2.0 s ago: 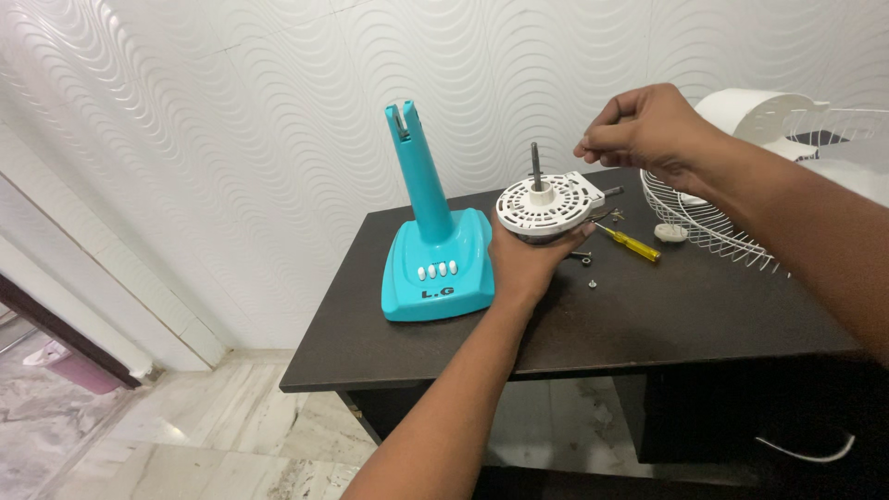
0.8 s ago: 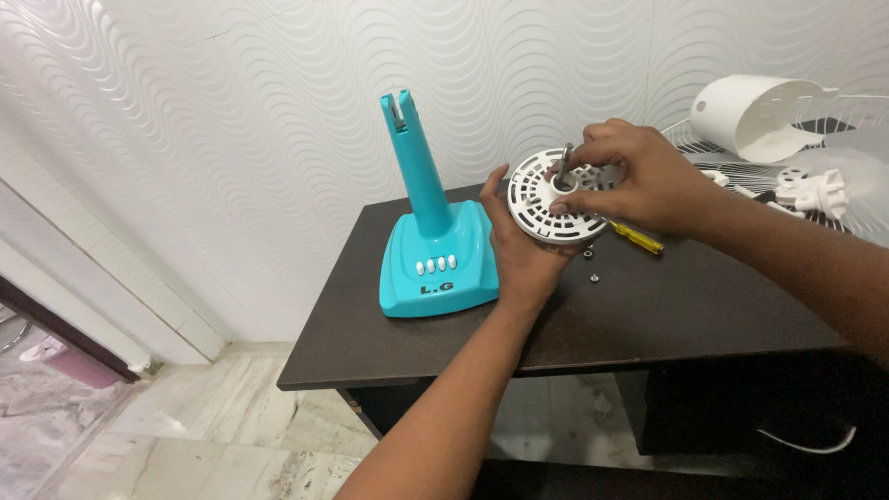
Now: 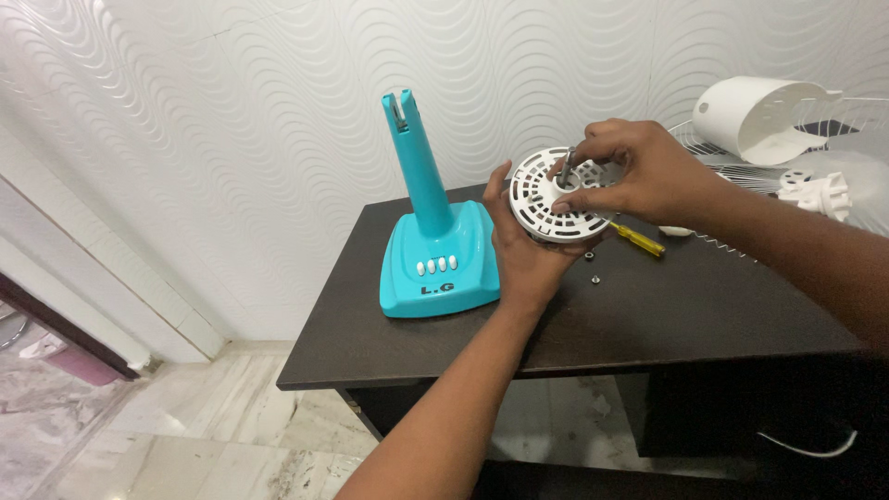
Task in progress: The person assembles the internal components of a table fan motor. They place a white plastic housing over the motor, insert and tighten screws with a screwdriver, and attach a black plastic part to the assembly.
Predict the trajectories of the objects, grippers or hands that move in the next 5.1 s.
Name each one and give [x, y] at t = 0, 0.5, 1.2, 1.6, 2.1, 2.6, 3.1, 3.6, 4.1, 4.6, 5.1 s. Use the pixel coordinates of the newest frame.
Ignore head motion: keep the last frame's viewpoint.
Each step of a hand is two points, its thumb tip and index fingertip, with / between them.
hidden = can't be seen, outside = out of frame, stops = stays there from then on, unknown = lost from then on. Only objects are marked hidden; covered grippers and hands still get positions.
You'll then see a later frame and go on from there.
fan motor with white perforated housing: [560, 196] [561, 195] [564, 197] [558, 205] [560, 216] [559, 232] stops
left hand: [611, 228]/[508, 164] [616, 231]/[514, 162] [614, 230]/[519, 162] [586, 227]/[535, 171] [592, 258]/[527, 174] [581, 261]/[518, 184] [588, 266]/[519, 184] [584, 272]/[533, 198] [582, 269]/[537, 208] [583, 274]/[542, 207] [583, 271]/[544, 209]
right hand: [564, 218]/[567, 179] [567, 215]/[561, 175] [566, 209]/[568, 174] [555, 188]/[564, 183] [559, 217]/[559, 196] [572, 242]/[562, 209] [572, 235]/[566, 205] [572, 235]/[561, 202] [570, 246]/[570, 201] [572, 248]/[582, 218] [572, 242]/[577, 208]

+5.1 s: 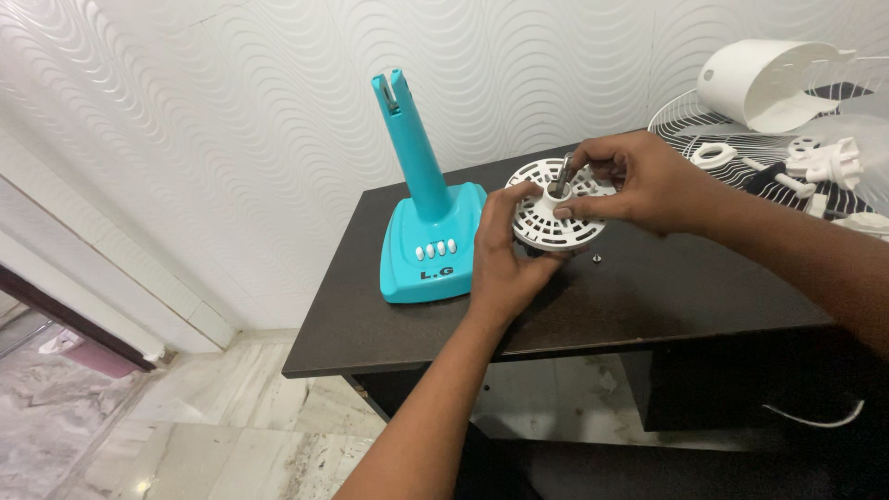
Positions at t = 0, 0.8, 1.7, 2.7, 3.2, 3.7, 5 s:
small metal screw: hidden hidden hidden [635, 166] [574, 203] [560, 216] hidden
right hand: [566, 219]/[570, 185] [569, 220]/[563, 180] [641, 169]/[628, 187] [649, 163]/[652, 161] [578, 205]/[575, 200] [561, 218]/[560, 205] [575, 216]/[561, 202]

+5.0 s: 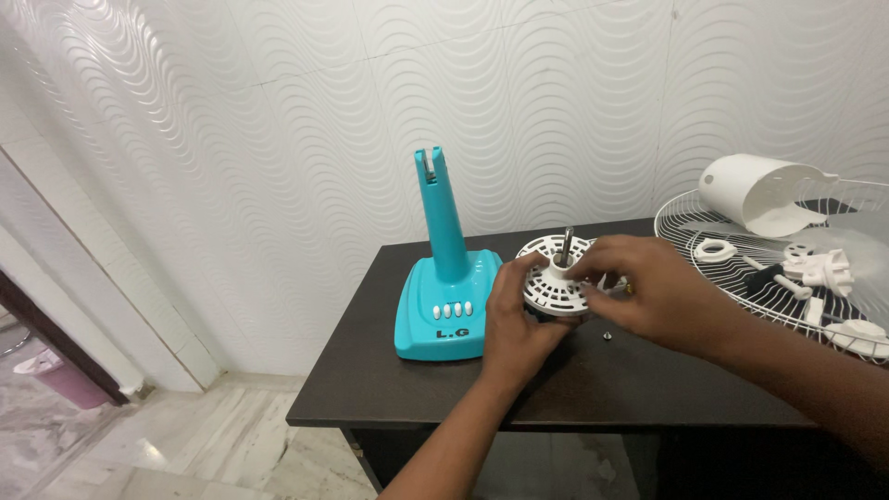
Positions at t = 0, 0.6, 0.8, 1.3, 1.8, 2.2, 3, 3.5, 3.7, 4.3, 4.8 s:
fan motor with white perforated housing: [560, 276] [566, 278] [568, 280] [571, 280] [570, 283] [571, 282] [574, 286] stops
yellow screwdriver: hidden [638, 295] [657, 303] [668, 252] [622, 275] [615, 269] [612, 271] [615, 276] [614, 277] stops
right hand: [588, 293]/[576, 278] [650, 324]/[658, 313] [669, 318]/[680, 304] [701, 259]/[688, 244] [639, 278]/[619, 257] [633, 276]/[609, 258] [611, 297]/[606, 259] [619, 296]/[608, 260] [609, 290]/[622, 257] [617, 300]/[605, 270] [610, 297]/[629, 271]

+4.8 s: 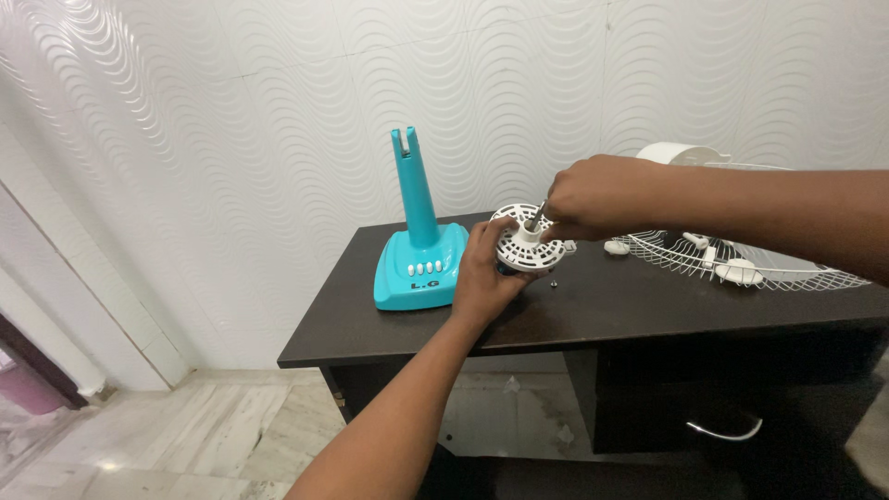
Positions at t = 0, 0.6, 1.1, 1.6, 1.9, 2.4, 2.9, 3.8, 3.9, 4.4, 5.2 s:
fan motor with white perforated housing: [529, 240] [532, 239] [529, 238] [529, 239] [534, 241] [534, 240] [536, 243] [543, 250] [546, 252] [548, 258] [524, 234]
yellow screwdriver: [559, 227] [560, 228] [560, 227] [561, 230] [564, 231] [569, 233] [572, 237] [579, 257] [581, 260] [599, 259] [621, 258]
left hand: [544, 273]/[516, 222] [545, 274]/[516, 220] [542, 271]/[515, 219] [545, 274]/[516, 221] [545, 275]/[521, 221] [546, 274]/[521, 221] [548, 277]/[524, 224] [543, 285]/[537, 238] [544, 287]/[539, 241] [545, 290]/[541, 245] [545, 267]/[504, 229]
right hand: [558, 242]/[572, 222] [560, 249]/[549, 223] [562, 250]/[545, 226] [560, 251]/[554, 234] [554, 248]/[558, 231] [564, 258]/[556, 233] [566, 254]/[575, 239] [582, 269]/[573, 256] [585, 276]/[575, 261] [579, 271]/[582, 265] [624, 251]/[615, 265]

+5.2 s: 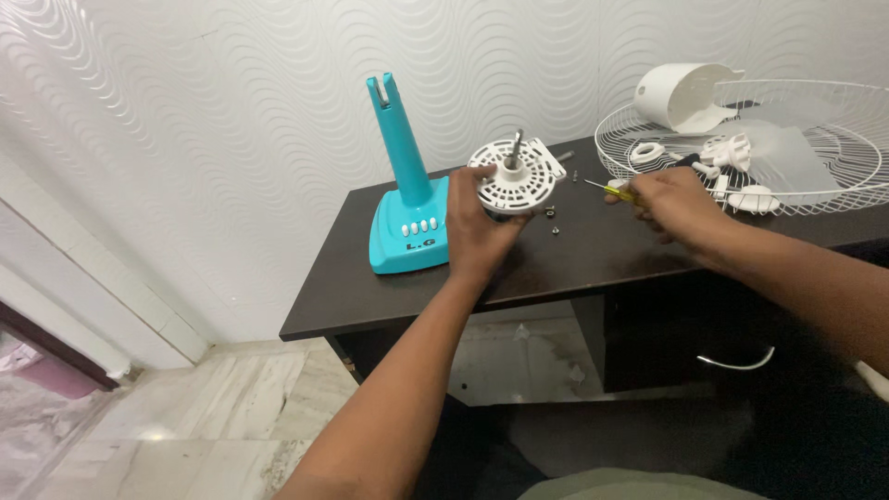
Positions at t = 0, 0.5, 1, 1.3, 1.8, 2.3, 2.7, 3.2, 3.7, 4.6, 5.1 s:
fan motor with white perforated housing: [513, 178] [493, 172] [491, 174] [497, 173] [512, 180] [514, 179] [519, 182] [524, 186] [529, 193] [524, 192] [521, 185]
yellow screwdriver: [620, 193] [614, 220] [608, 218] stops
small metal screw: [575, 176] [575, 176] hidden hidden hidden [565, 112] [545, 104] [515, 155] [514, 181] [509, 186] hidden
left hand: [539, 212]/[491, 174] [527, 195]/[468, 168] [525, 198]/[466, 171] [531, 201]/[473, 168] [539, 210]/[475, 154] [541, 213]/[480, 156] [537, 216]/[487, 156] [542, 218]/[496, 154] [542, 225]/[500, 154] [543, 225]/[497, 154] [539, 219]/[488, 153]
right hand: [624, 185]/[615, 201] [591, 196]/[598, 189] [566, 181]/[561, 180] [572, 197]/[567, 189] [583, 166]/[576, 160] [576, 110]/[573, 104] [557, 97]/[550, 86] [523, 161]/[518, 144] [519, 185]/[525, 174] [519, 196]/[517, 186] [594, 187]/[605, 172]

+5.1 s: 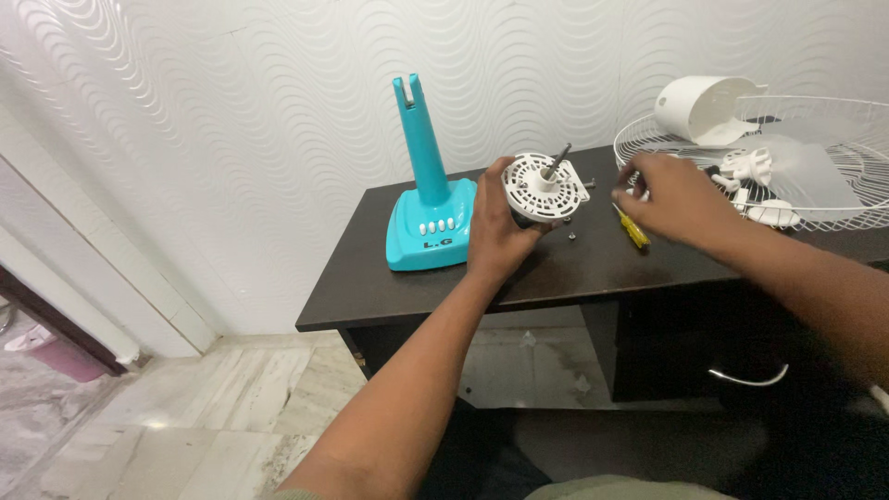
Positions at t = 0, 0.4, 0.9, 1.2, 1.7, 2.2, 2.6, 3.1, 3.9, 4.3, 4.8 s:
yellow screwdriver: [632, 229] [634, 216] [662, 104] [599, 132] [570, 155] [566, 160] [557, 161] [558, 164] [555, 155] [556, 157] [547, 169]
right hand: [615, 195]/[626, 181] [643, 214]/[647, 202] [658, 115]/[665, 106] [600, 148]/[596, 126] [578, 167]/[568, 149] [564, 169]/[569, 155] [565, 177]/[563, 150] [557, 177]/[577, 154] [558, 172]/[563, 145] [562, 171]/[567, 147] [550, 170]/[569, 149]

